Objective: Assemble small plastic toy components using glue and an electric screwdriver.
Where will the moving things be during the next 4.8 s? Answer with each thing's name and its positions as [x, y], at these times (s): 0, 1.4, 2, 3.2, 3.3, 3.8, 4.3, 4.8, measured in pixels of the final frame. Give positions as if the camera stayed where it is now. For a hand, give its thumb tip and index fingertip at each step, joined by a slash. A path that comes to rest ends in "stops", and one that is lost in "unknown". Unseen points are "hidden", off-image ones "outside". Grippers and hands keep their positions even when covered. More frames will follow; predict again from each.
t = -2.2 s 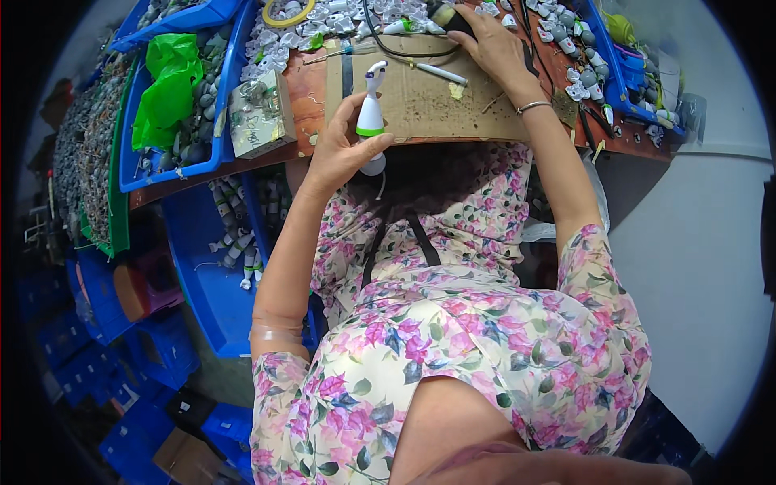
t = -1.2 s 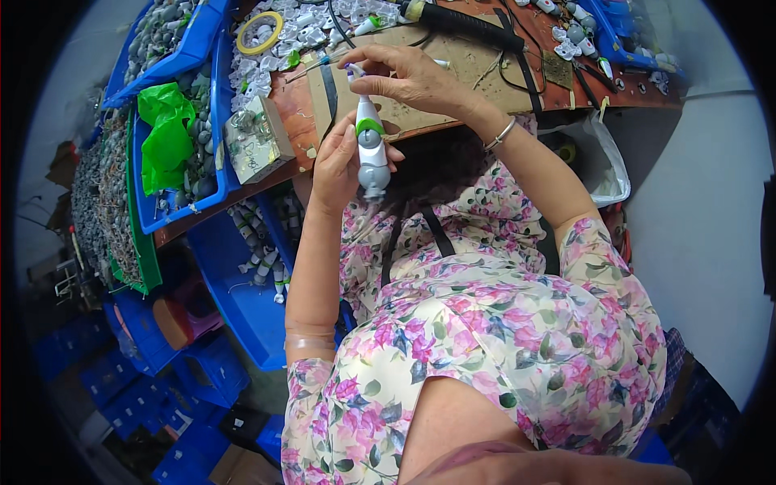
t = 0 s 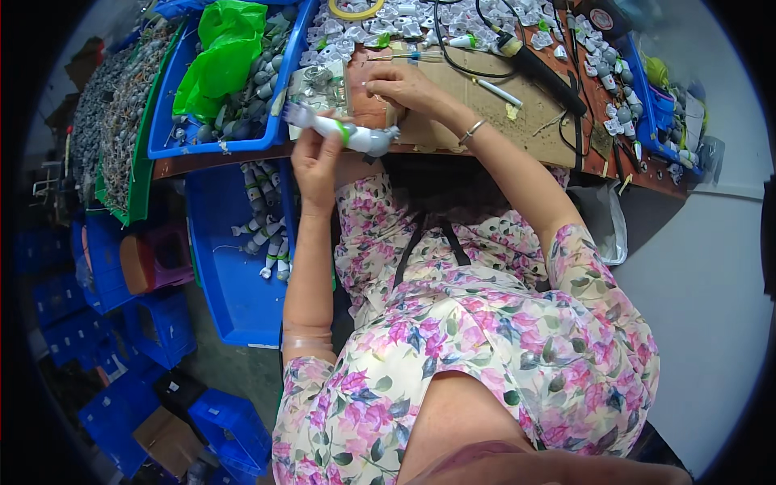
white and green toy with grey base: [342, 131] [323, 100] [329, 95] [391, 123] [392, 125] [375, 165] [244, 244] [311, 217]
left hand: [335, 131]/[330, 110] [306, 84]/[316, 88] [331, 94]/[332, 87] [389, 138]/[383, 91] [392, 141]/[388, 95] [377, 181]/[373, 146] [240, 243]/[239, 230] [325, 241]/[315, 221]
right hand: [367, 85]/[367, 90] [338, 110]/[339, 83] [347, 108]/[343, 80] [416, 151]/[419, 120] [419, 152]/[421, 122] [393, 197]/[398, 170] [415, 186]/[411, 177] [480, 184]/[477, 175]

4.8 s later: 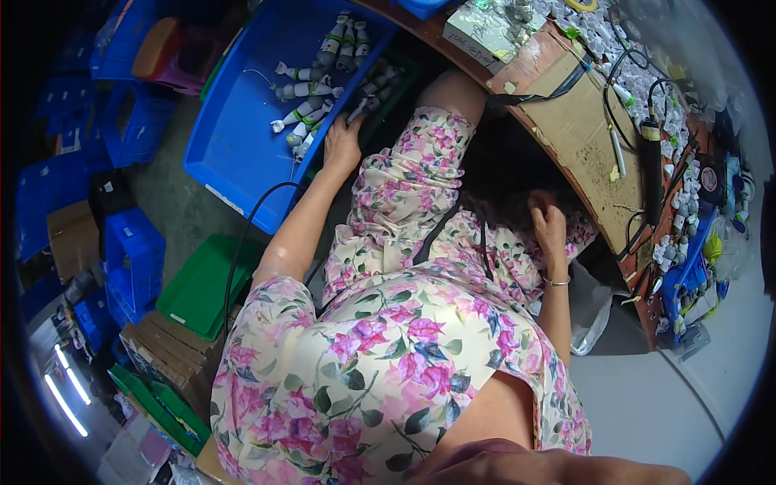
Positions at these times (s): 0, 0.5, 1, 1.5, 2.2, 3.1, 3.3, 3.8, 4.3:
white and green toy body: [306, 90] [310, 86] [292, 74] [350, 32] [527, 65] [506, 87] [503, 85] [485, 29] outside
left hand: [356, 139]/[362, 115] [308, 90]/[314, 78] [287, 95]/[277, 82] [356, 63]/[371, 32] [518, 97]/[530, 71] [513, 124]/[540, 100] [511, 123]/[534, 95] [496, 56]/[511, 38] outside
right hand: [533, 203]/[534, 194] [528, 201]/[529, 194] [525, 199]/[525, 193] [503, 194]/[504, 189] [532, 122]/[552, 114] [525, 82]/[517, 74] [536, 66]/[530, 60] [526, 44]/[525, 50] [521, 37]/[516, 46]

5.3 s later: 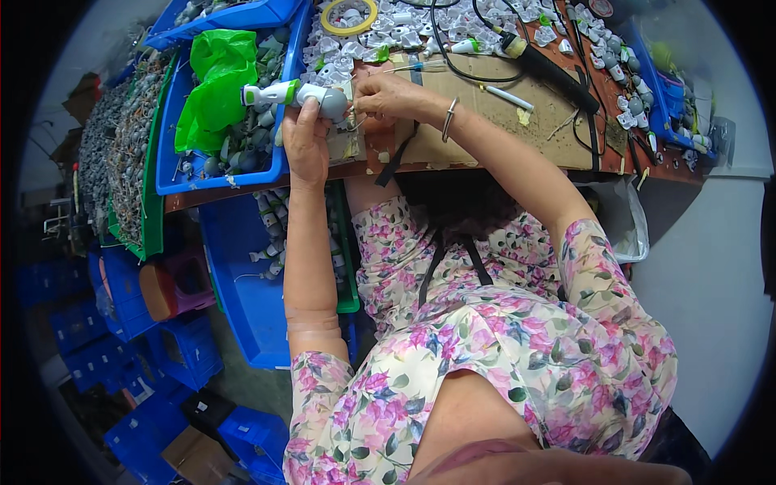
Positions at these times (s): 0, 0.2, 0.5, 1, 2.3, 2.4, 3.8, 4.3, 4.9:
white and green toy body: [292, 93] [293, 93] [287, 96] [303, 95] [455, 137] [454, 136] [476, 121] stops
black electric screwdriver: [553, 75] [553, 75] [553, 75] [553, 75] [547, 71] [540, 72] [560, 32] [556, 65] [560, 65]
left hand: [309, 101]/[313, 87] [310, 101]/[313, 88] [305, 100]/[309, 88] [316, 109]/[326, 91] [466, 141]/[453, 122] [466, 141]/[453, 119] [435, 91]/[428, 91] [433, 85]/[429, 76] [459, 139]/[459, 111]
right hand: [350, 107]/[360, 113] [351, 108]/[358, 114] [347, 106]/[354, 114] [440, 92]/[448, 76] [506, 87]/[526, 26] [463, 123]/[481, 50] outside [524, 54]/[533, 31] [410, 63]/[406, 56]

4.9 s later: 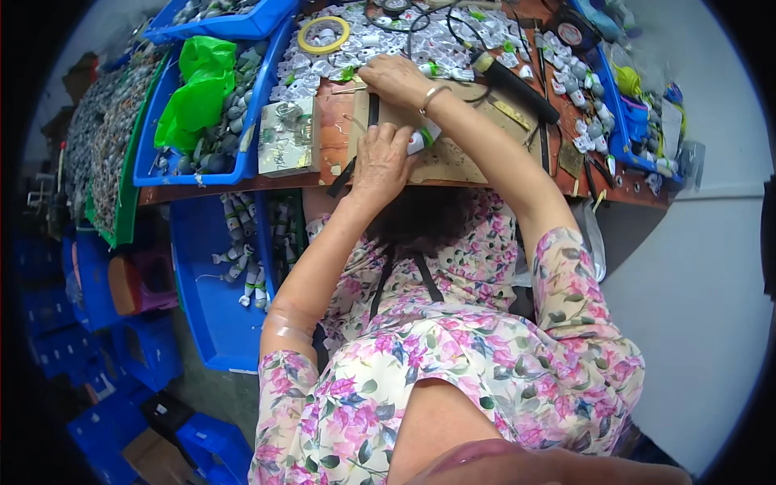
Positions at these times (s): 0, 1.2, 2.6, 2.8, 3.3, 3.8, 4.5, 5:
white and green toy body: [422, 138] [392, 109] [340, 88] [321, 81] [336, 76] [421, 134] [428, 133] [434, 135]
black electric screwdriver: [517, 87] [517, 87] [517, 87] [522, 93] [513, 88] [508, 82] [475, 85] [458, 79]
small blue-handled screwdriver: [361, 84] [413, 117] [375, 81] stops
small white plastic cover: hidden hidden [389, 107] [378, 127] [369, 113] [376, 92] stops
left hand: [408, 158]/[409, 131] [361, 115]/[382, 124] [350, 119]/[335, 98] [312, 118]/[310, 95] [306, 104]/[316, 88] [384, 133]/[388, 132] [410, 154]/[405, 131] [410, 151]/[405, 132]
right hand: [371, 84]/[367, 78] [418, 121]/[417, 115] [389, 95]/[406, 81] [458, 70]/[469, 56] [379, 134]/[373, 116] [486, 78]/[498, 59] [466, 47]/[483, 27] [429, 71]/[474, 27]

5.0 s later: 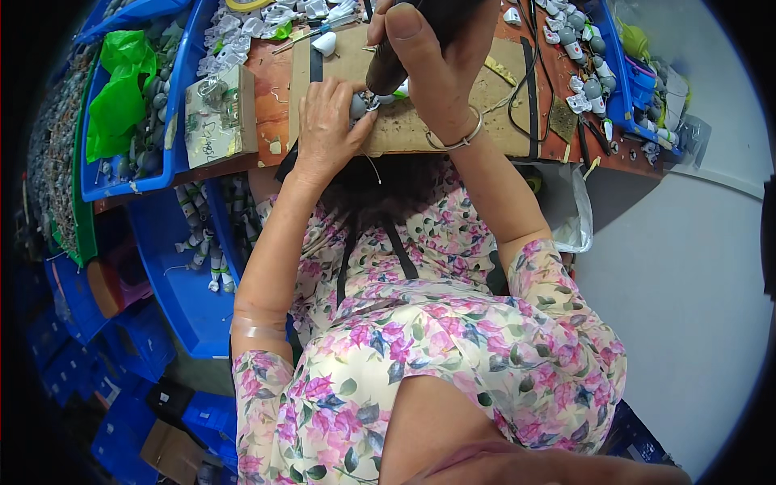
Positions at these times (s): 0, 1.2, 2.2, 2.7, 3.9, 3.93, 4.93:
white and green toy body: [398, 91] [374, 103] [391, 88] [370, 94] [406, 124] [406, 124] [393, 127]
black electric screwdriver: [418, 30] [446, 36] [494, 34] [512, 51] stops
grey round toy base with cord: hidden hidden hidden hidden [341, 130] [342, 131] [342, 96]
left hand: [369, 112]/[361, 89] [369, 112]/[360, 89] [357, 112]/[344, 84] [355, 103]/[344, 77] [323, 99]/[352, 114] [323, 100]/[352, 116] [332, 92]/[324, 74]
right hand: [376, 18]/outside [345, 50]/outside [448, 21]/outside [362, 102]/[361, 74] [389, 110]/[371, 108] [389, 111]/[371, 108] [382, 142]/[386, 111]

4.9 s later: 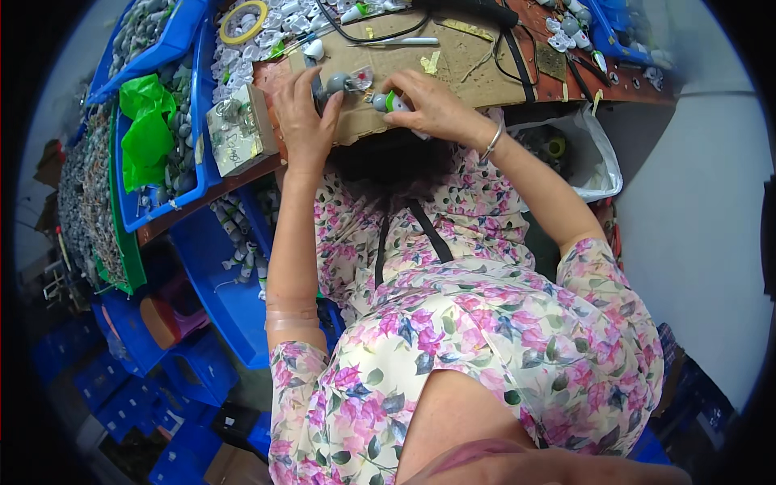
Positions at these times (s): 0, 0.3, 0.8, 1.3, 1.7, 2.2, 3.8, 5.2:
white and green toy body: [394, 104] [374, 133] [365, 154] [386, 156] [390, 153] [390, 150] [394, 146] [396, 141]
black electric screwdriver: [473, 8] [473, 8] [439, 2] outside [370, 40] [342, 75] [334, 86] [348, 21]
grey round toy base with cord: [337, 84] [347, 110] stops
left hand: [332, 85]/[320, 72] [375, 140]/[354, 121] [360, 154]/[358, 140] [394, 155]/[392, 145] [395, 150]/[397, 142] [389, 146]/[404, 146] [393, 145]/[406, 148] [395, 143]/[406, 146]
right hand: [387, 119]/[384, 92] [379, 132]/[375, 112] [443, 10]/outside outside outside [341, 83]/outside [323, 95]/[337, 12] outside

